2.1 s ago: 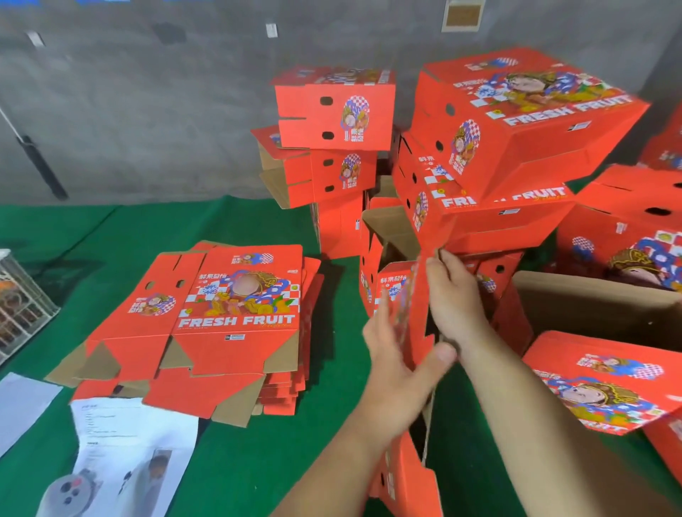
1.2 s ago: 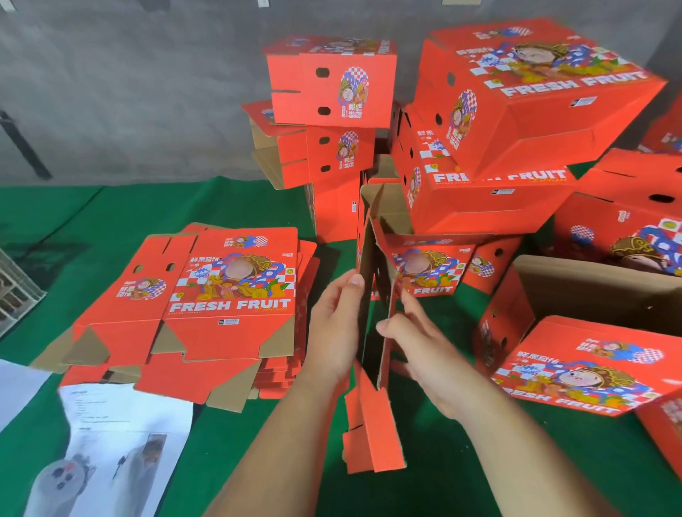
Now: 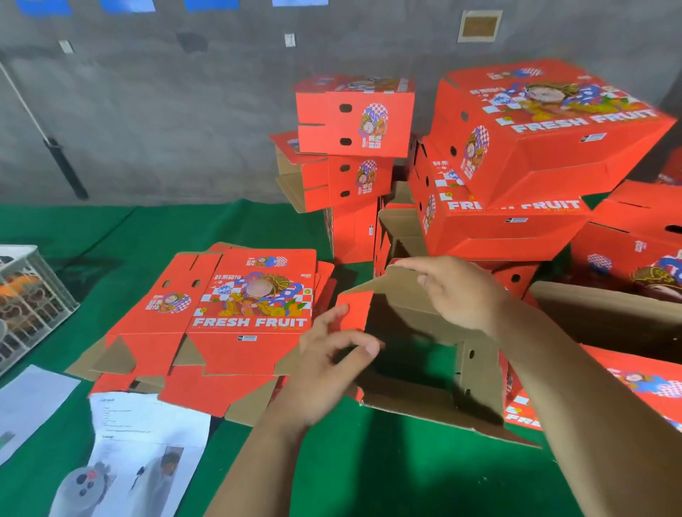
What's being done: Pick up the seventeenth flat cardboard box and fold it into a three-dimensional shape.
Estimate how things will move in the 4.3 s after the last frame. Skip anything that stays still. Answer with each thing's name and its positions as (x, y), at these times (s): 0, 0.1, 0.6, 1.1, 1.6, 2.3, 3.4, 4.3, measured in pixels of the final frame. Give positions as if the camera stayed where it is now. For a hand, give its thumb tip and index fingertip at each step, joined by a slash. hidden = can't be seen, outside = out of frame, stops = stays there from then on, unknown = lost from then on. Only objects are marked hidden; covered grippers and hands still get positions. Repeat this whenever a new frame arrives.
red Fresh Fruit cardboard box: (426, 357) (428, 361) (402, 334) (376, 319) (384, 325) (394, 335) (395, 328) (400, 331)
left hand: (373, 347)/(382, 343) (381, 356)/(387, 346) (347, 323)/(350, 331) (294, 293)/(319, 291) (313, 293)/(316, 295) (337, 311)/(313, 295) (378, 286)/(367, 277) (357, 286)/(352, 273)
right hand: (422, 276)/(390, 263) (423, 276)/(391, 267) (421, 278)/(413, 243) (459, 309)/(450, 305) (456, 302)/(439, 299) (465, 324)/(479, 287) (465, 341)/(464, 303) (457, 344)/(455, 321)

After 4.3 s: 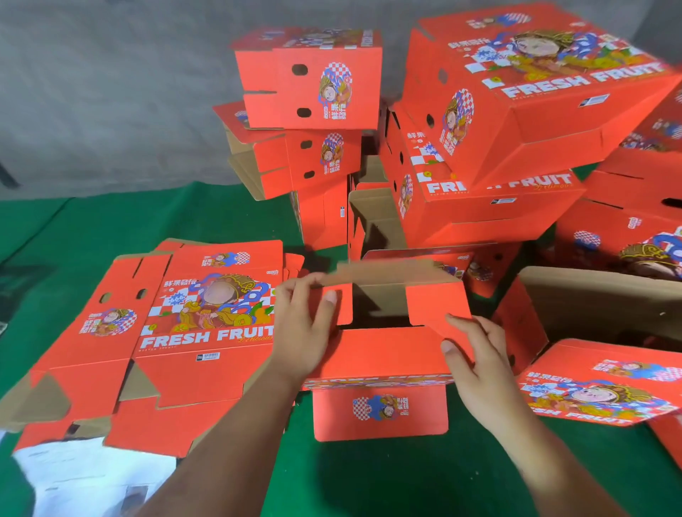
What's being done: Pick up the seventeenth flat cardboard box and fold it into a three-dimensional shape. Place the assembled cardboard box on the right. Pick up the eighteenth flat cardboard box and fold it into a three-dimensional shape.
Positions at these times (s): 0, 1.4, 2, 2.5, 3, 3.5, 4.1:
red Fresh Fruit cardboard box: (384, 346) (399, 336) (439, 274) (539, 257) (653, 238) (606, 220) (606, 220)
left hand: (330, 293)/(323, 275) (309, 340)/(304, 305) (387, 368)/(353, 295) unknown
right hand: (447, 348)/(443, 323) (501, 319)/(515, 326) (584, 371)/(611, 350) unknown

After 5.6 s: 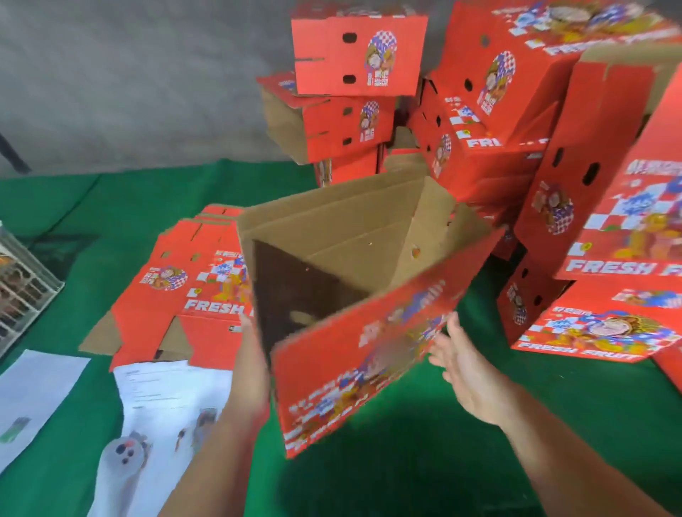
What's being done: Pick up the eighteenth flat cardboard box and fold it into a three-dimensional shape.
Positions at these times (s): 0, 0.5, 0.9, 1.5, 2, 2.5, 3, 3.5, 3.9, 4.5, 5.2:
red Fresh Fruit cardboard box: (357, 309) (429, 331) (443, 322) (468, 308) (442, 304) (442, 292) (438, 283) (432, 297) (428, 307) (423, 312) (419, 325)
right hand: (452, 313)/(419, 329) (523, 333)/(492, 334) unknown

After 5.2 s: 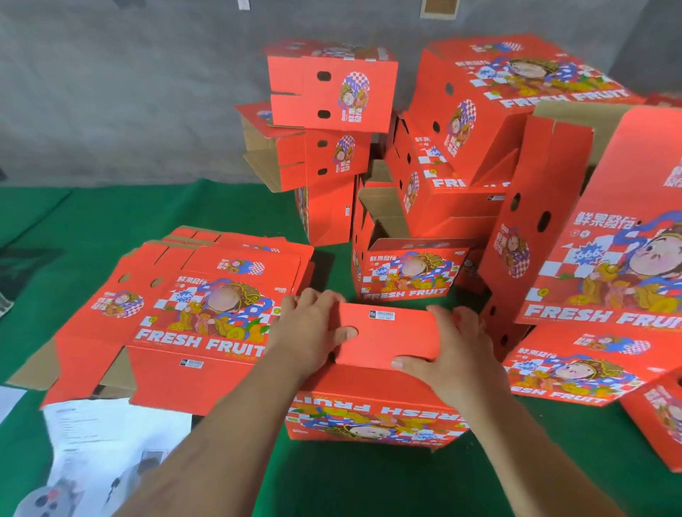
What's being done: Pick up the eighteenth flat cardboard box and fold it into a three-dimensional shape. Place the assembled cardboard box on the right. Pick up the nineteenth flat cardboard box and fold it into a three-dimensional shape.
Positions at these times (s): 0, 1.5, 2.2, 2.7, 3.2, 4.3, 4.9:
red Fresh Fruit cardboard box: (378, 368) (364, 336) (384, 305) (419, 291) (474, 266) stops
red Fresh Fruit cardboard box: (176, 320) (176, 320) (176, 320) (176, 320) (176, 320) (255, 318) (356, 286)
left hand: (356, 327)/(340, 297) (318, 337)/(290, 290) (355, 340)/(331, 300) (403, 366)/(392, 314) (376, 326)/(372, 302) (339, 343)/(335, 322) (236, 282)/(238, 281)
right hand: (393, 361)/(431, 309) (431, 365)/(444, 311) (371, 344)/(427, 299) (394, 327)/(447, 296) (422, 318)/(442, 310) (329, 311)/(332, 299) (452, 295)/(451, 282)

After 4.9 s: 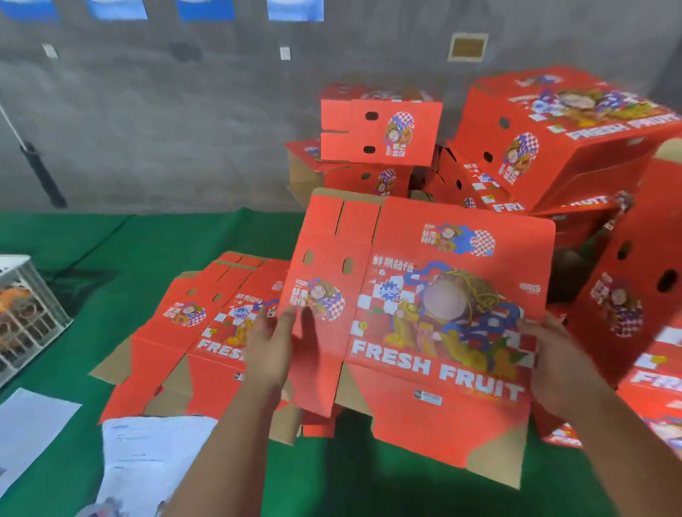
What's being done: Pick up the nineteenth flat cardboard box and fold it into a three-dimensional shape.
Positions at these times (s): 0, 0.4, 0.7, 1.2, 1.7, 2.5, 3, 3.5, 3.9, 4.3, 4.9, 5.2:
red Fresh Fruit cardboard box: (410, 314) (416, 287) (404, 355) (413, 340) (429, 357) (441, 391) (449, 406) (463, 422) (443, 424) (458, 423) (450, 425) (463, 446)
left hand: (294, 306)/(290, 305) (227, 296)/(277, 287) (290, 290)/(305, 306) (334, 293)/(334, 280) (361, 313)/(341, 292) (344, 398)/(358, 398) (349, 396)/(342, 376) (369, 402)/(378, 360) (422, 361)/(408, 317) (392, 323)/(386, 327) (428, 376)/(395, 343) (363, 352)/(404, 384)
right hand: (509, 326)/(510, 313) (513, 309)/(496, 333) unknown

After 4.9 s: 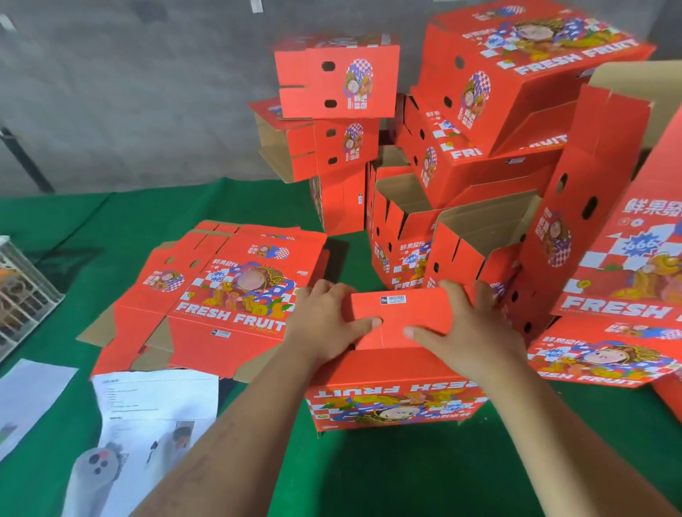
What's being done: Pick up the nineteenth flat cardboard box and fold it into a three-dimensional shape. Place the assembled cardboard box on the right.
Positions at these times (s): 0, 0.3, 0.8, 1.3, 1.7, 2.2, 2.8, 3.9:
red Fresh Fruit cardboard box: (396, 357) (403, 372) (399, 301) (389, 338) (390, 322) (436, 348) (541, 392) (643, 366)
left hand: (378, 316)/(352, 291) (317, 299)/(356, 325) (319, 300)/(305, 243) (352, 366)/(316, 327) (342, 375)/(329, 342) (349, 337)/(362, 353) (433, 355)/(425, 369) (439, 358)/(444, 357)
right hand: (407, 326)/(441, 285) (447, 292)/(453, 311) (483, 271)/(490, 258) (452, 383)/(466, 343) (450, 393)/(461, 359) (483, 394)/(499, 381) (562, 448)/(633, 460) (473, 385)/(466, 383)

